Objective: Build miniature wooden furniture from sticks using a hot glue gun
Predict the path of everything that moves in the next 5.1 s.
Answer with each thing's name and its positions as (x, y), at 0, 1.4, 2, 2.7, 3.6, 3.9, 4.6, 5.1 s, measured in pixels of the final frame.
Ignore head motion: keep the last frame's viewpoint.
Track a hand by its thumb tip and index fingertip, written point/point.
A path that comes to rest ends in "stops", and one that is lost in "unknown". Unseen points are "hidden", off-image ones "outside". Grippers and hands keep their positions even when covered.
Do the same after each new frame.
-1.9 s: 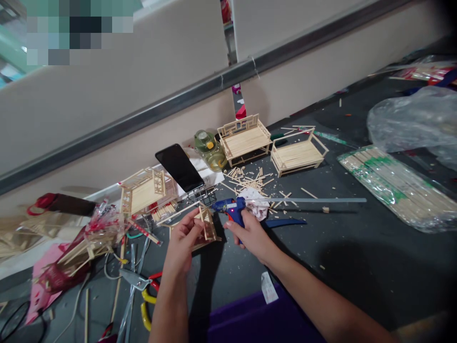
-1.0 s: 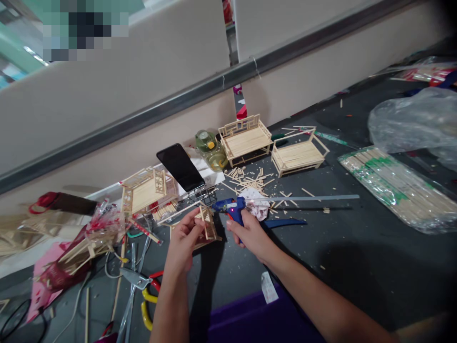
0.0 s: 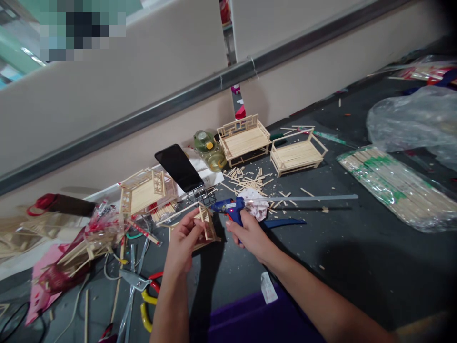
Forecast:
blue hot glue gun: (233, 207) (235, 206) (236, 207) (248, 230) (249, 234) stops
right hand: (227, 221)/(231, 222) (228, 221)/(232, 221) (230, 223)/(233, 222) (243, 248)/(245, 247) (245, 254)/(245, 252) stops

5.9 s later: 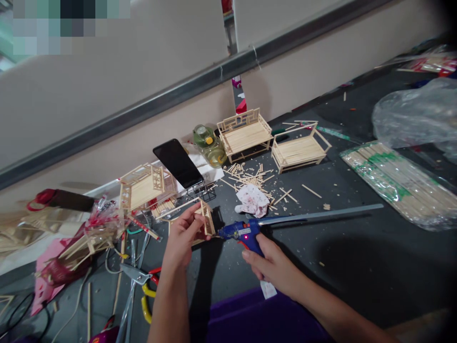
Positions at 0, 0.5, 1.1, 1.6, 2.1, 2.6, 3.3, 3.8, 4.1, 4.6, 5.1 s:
blue hot glue gun: (246, 232) (246, 232) (247, 230) (246, 230) (249, 229) (266, 218) (255, 213) (249, 210) (248, 210) (234, 201) (231, 200)
right hand: (242, 250)/(245, 251) (243, 250)/(244, 251) (243, 249)/(245, 249) (241, 247)/(242, 247) (244, 246)/(247, 247) (260, 234)/(261, 235) (247, 228)/(250, 231) (242, 226)/(246, 229) (240, 225)/(245, 228) (227, 216)/(231, 216) (225, 213)/(229, 215)

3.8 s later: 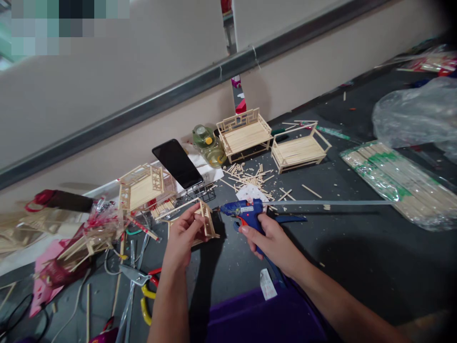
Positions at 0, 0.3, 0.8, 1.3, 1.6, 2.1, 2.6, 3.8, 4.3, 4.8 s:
blue hot glue gun: (248, 211) (248, 210) (234, 202) (231, 200) (232, 200) (232, 200) (231, 200) (233, 200) (252, 195) (284, 195)
right hand: (242, 227)/(246, 229) (240, 226)/(245, 229) (227, 216)/(231, 216) (225, 214)/(229, 215) (224, 214)/(230, 217) (226, 215)/(231, 217) (224, 214)/(231, 217) (226, 214)/(231, 215) (245, 210)/(248, 211) (284, 206)/(280, 207)

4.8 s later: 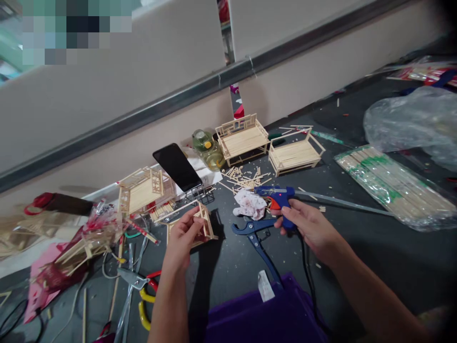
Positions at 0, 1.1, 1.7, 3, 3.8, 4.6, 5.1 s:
blue hot glue gun: (281, 197) (276, 210) stops
left hand: (204, 218)/(201, 207) (188, 211)/(185, 198) (197, 211)/(196, 200) (142, 266)/(141, 255) (160, 273)/(156, 257) (137, 291)/(144, 279) (147, 285)/(146, 274)
right hand: (280, 207)/(277, 209) (205, 238)/(202, 216) (204, 235)/(201, 214) (253, 231)/(253, 239) (221, 249)/(218, 241) (196, 300)/(193, 293) (181, 330)/(188, 322)

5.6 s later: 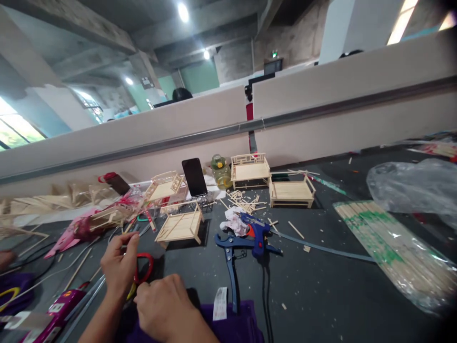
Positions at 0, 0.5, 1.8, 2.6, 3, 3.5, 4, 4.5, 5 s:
left hand: (134, 237)/(137, 234) (148, 223)/(150, 221) (133, 234)/(134, 228) (138, 233)/(138, 227) (138, 233)/(139, 227) (139, 233)/(140, 227) (140, 233)/(141, 227) (148, 236)/(153, 235) (161, 234)/(161, 234)
right hand: (138, 304)/(142, 301) (157, 287)/(156, 287) (192, 221)/(194, 215) (194, 224)/(195, 219) (194, 224)/(195, 219) (194, 224)/(195, 219) (193, 225)/(193, 222) (177, 223)/(182, 215) (123, 277)/(124, 279)

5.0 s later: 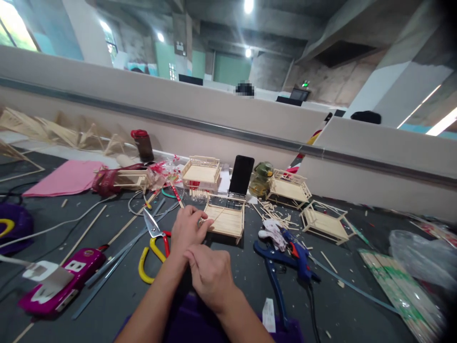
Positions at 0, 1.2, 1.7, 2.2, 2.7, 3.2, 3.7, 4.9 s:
thin wooden stick: (216, 218) (217, 214) (209, 230) (222, 229) (221, 234) (215, 234) (211, 228) (220, 234)
left hand: (210, 219)/(207, 219) (212, 215)/(211, 219) (208, 214)/(207, 217) (211, 224)/(211, 227) (208, 221)/(208, 223) (209, 223)/(212, 224) (212, 224)/(214, 227) (218, 221)/(215, 217)
right hand: (190, 256)/(184, 258) (194, 255)/(186, 250) (213, 235)/(209, 236) (224, 227)/(221, 232) (220, 231)/(218, 237) (214, 233)/(212, 239) (206, 238)/(206, 245) (218, 228)/(220, 224)

